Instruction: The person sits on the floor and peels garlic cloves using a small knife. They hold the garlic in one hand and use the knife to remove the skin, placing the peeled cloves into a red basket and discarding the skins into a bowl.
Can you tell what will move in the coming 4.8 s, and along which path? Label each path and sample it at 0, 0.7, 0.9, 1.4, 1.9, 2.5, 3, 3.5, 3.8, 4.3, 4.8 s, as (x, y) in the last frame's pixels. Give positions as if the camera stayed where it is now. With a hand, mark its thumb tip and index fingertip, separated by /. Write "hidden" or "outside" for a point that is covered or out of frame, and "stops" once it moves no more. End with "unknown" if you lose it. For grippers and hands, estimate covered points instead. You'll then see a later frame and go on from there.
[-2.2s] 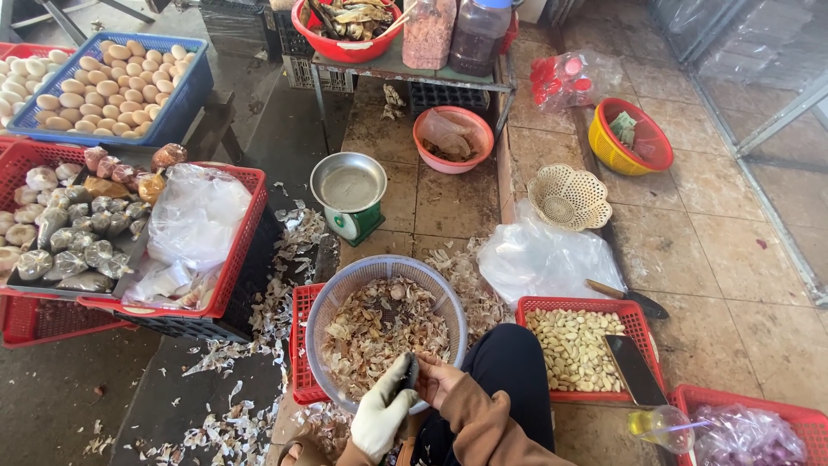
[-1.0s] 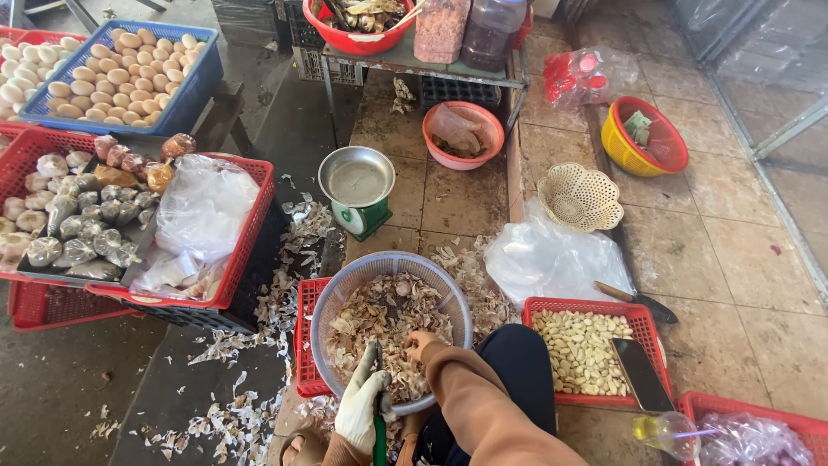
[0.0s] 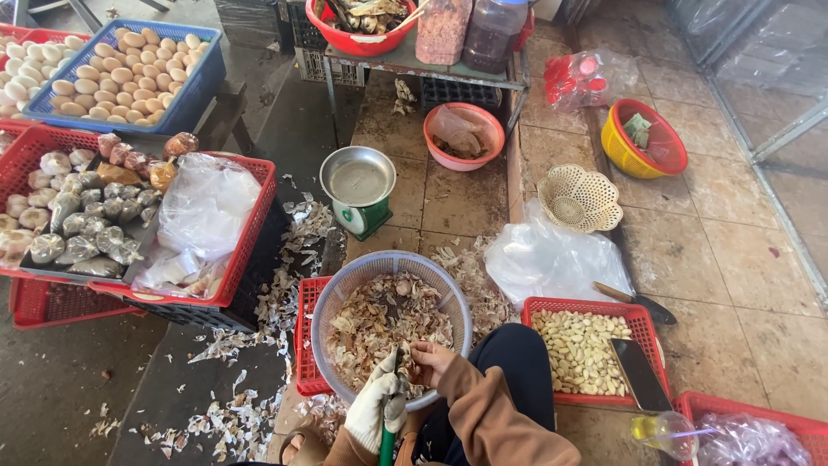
small green-handled knife: (392, 408) (385, 401) (375, 398) (409, 382) (379, 395) (413, 384) (410, 383) (410, 385) (395, 387) (398, 399) (395, 404)
left hand: (393, 379)/(396, 351) (388, 374)/(383, 347) (374, 363)/(365, 339) (408, 394)/(408, 357) (384, 369)/(370, 336) (412, 397)/(412, 359) (413, 395)/(409, 352) (413, 397)/(409, 354) (398, 381)/(390, 346) (405, 385)/(402, 355) (399, 378)/(398, 353)
right hand: (412, 350)/(408, 348) (409, 358)/(403, 345) (412, 363)/(404, 351) (420, 353)/(411, 341) (418, 359)/(406, 338) (419, 352)/(415, 355) (421, 350)/(417, 348) (423, 349)/(419, 350) (413, 359)/(409, 359) (413, 367)/(415, 348) (420, 354)/(413, 345)

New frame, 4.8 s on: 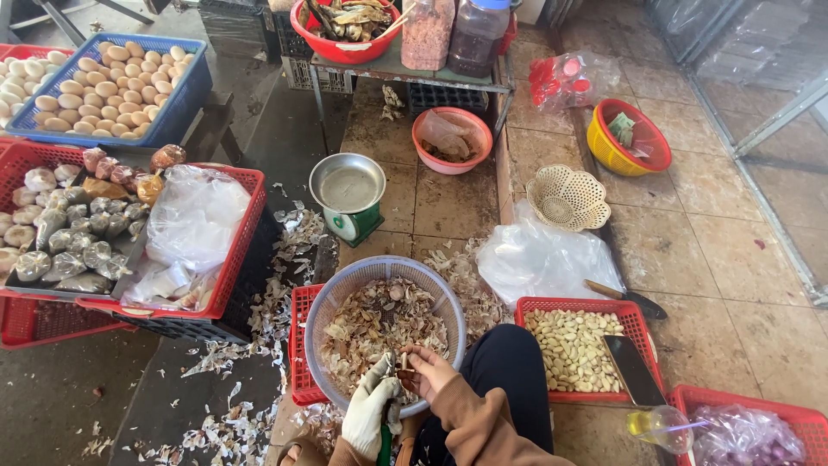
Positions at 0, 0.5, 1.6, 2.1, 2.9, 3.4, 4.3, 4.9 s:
small green-handled knife: (388, 409) (401, 395) (403, 390) (407, 394) (408, 389) (399, 403) (373, 405) (376, 406)
left hand: (391, 382)/(390, 357) (406, 401)/(397, 352) (404, 401)/(403, 362) (409, 403)/(408, 358) (408, 401)/(409, 363) (405, 394)/(398, 353) (372, 379)/(360, 345) (377, 378)/(369, 348)
right hand: (412, 357)/(405, 349) (418, 353)/(415, 349) (414, 356)/(405, 352) (418, 354)/(412, 349) (418, 356)/(407, 348) (412, 370)/(412, 362) (424, 341)/(412, 340) (403, 358)/(396, 347)

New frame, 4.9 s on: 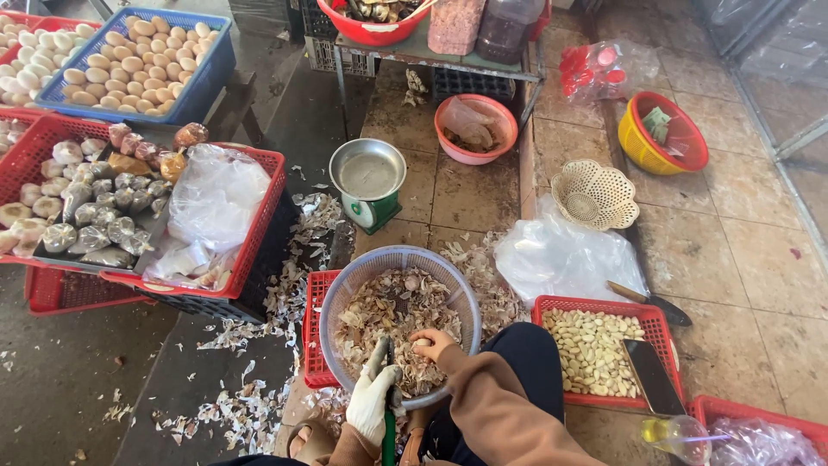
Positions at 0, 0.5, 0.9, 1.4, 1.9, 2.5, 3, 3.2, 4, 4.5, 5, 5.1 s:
small green-handled knife: (389, 399) (405, 402) (403, 403) (414, 393) (410, 403) (406, 405) (404, 404) (400, 403) (413, 395) (413, 394) (402, 404) (404, 404)
left hand: (392, 372)/(385, 341) (410, 382)/(407, 349) (403, 379)/(408, 354) (418, 391)/(413, 350) (417, 387)/(411, 352) (411, 382)/(414, 351) (406, 377)/(411, 348) (402, 375)/(405, 347) (418, 389)/(412, 348) (419, 388)/(411, 347) (406, 382)/(412, 349) (411, 388)/(415, 356)
right hand: (416, 351)/(410, 340) (419, 356)/(417, 349) (416, 357)/(414, 339) (427, 351)/(420, 344) (428, 356)/(425, 351) (425, 355)/(424, 347) (423, 356)/(420, 349) (417, 354)/(411, 344) (430, 347)/(423, 338) (433, 349)/(428, 342) (423, 351)/(416, 343) (424, 351)/(416, 347)

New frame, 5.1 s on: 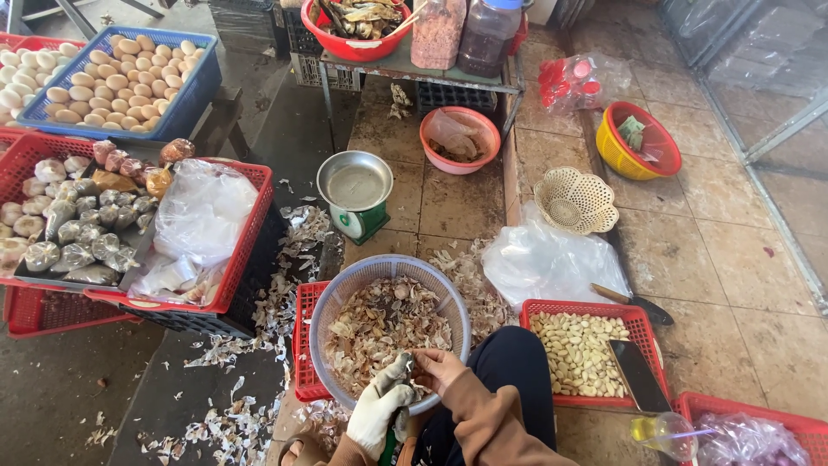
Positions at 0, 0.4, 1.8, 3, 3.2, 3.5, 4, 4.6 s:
small green-handled knife: (397, 409) (381, 402) (395, 392) (344, 412) (345, 410) (345, 409) (341, 408) (368, 410)
left hand: (404, 393)/(408, 361) (384, 376)/(362, 339) (398, 382)/(387, 341) (335, 372)/(323, 341) (338, 370)/(327, 339) (338, 369)/(327, 338) (334, 372)/(323, 342) (376, 380)/(357, 342)
right hand: (417, 356)/(408, 353) (420, 365)/(411, 351) (422, 360)/(415, 352) (356, 392)/(354, 373) (412, 398)/(401, 399) (433, 365)/(427, 363) (375, 366)/(347, 351) (395, 361)/(391, 351)

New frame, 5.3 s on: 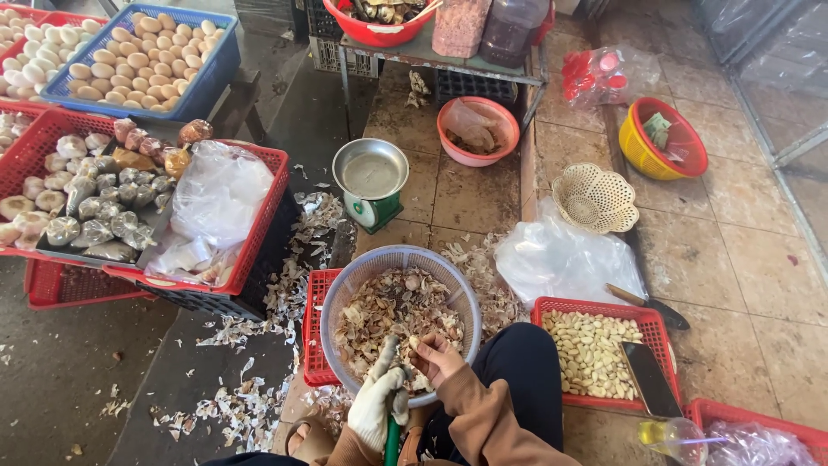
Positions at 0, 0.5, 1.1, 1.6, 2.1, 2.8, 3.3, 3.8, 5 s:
small green-handled knife: (395, 404) (400, 401) (386, 394) (399, 404) (403, 401) (395, 399) (406, 402) (412, 393) (407, 397)
left hand: (398, 375)/(394, 334) (409, 382)/(406, 340) (388, 366)/(372, 334) (403, 382)/(409, 345) (407, 377)/(406, 348) (395, 370)/(391, 340) (413, 383)/(403, 346) (418, 383)/(408, 347) (410, 380)/(406, 345)
right hand: (421, 346)/(424, 343) (424, 344)/(416, 332) (417, 353)/(405, 346) (419, 356)/(411, 342) (417, 356)/(411, 343) (419, 359)/(411, 335) (418, 357)/(416, 344) (424, 350)/(420, 337) (426, 348)/(419, 336)

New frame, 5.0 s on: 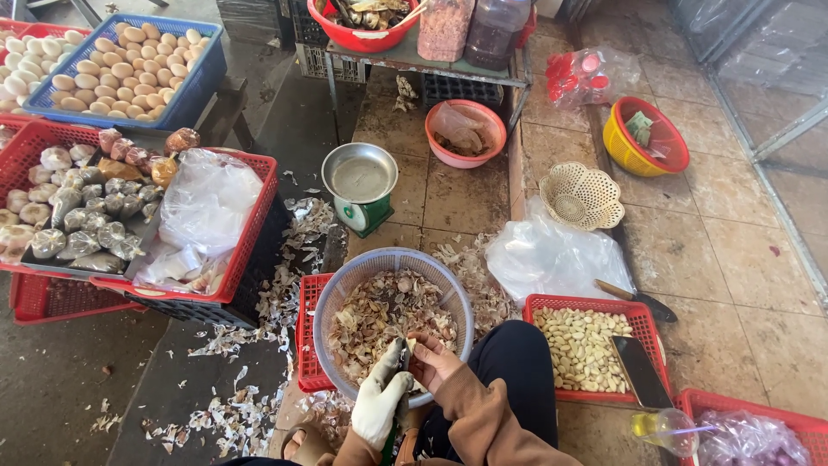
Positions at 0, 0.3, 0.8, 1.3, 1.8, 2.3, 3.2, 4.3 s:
small green-handled knife: (400, 395) (393, 391) (391, 400) (382, 401) (363, 400) (364, 398) (395, 404) (398, 401)
garlic clove: (411, 344) (408, 351) (408, 347) (509, 326) hidden hidden hidden hidden
left hand: (403, 378)/(398, 344) (399, 372)/(386, 339) (394, 375)/(392, 341) (379, 366)/(374, 337) (356, 360)/(347, 335) (357, 360)/(348, 334) (398, 374)/(399, 352) (401, 376)/(398, 342)
right hand: (418, 347)/(411, 335) (416, 352)/(408, 340) (414, 352)/(407, 334) (504, 331)/(503, 316) (408, 338)/(400, 326) (403, 357)/(388, 343) (409, 364)/(404, 330) (411, 356)/(407, 349)

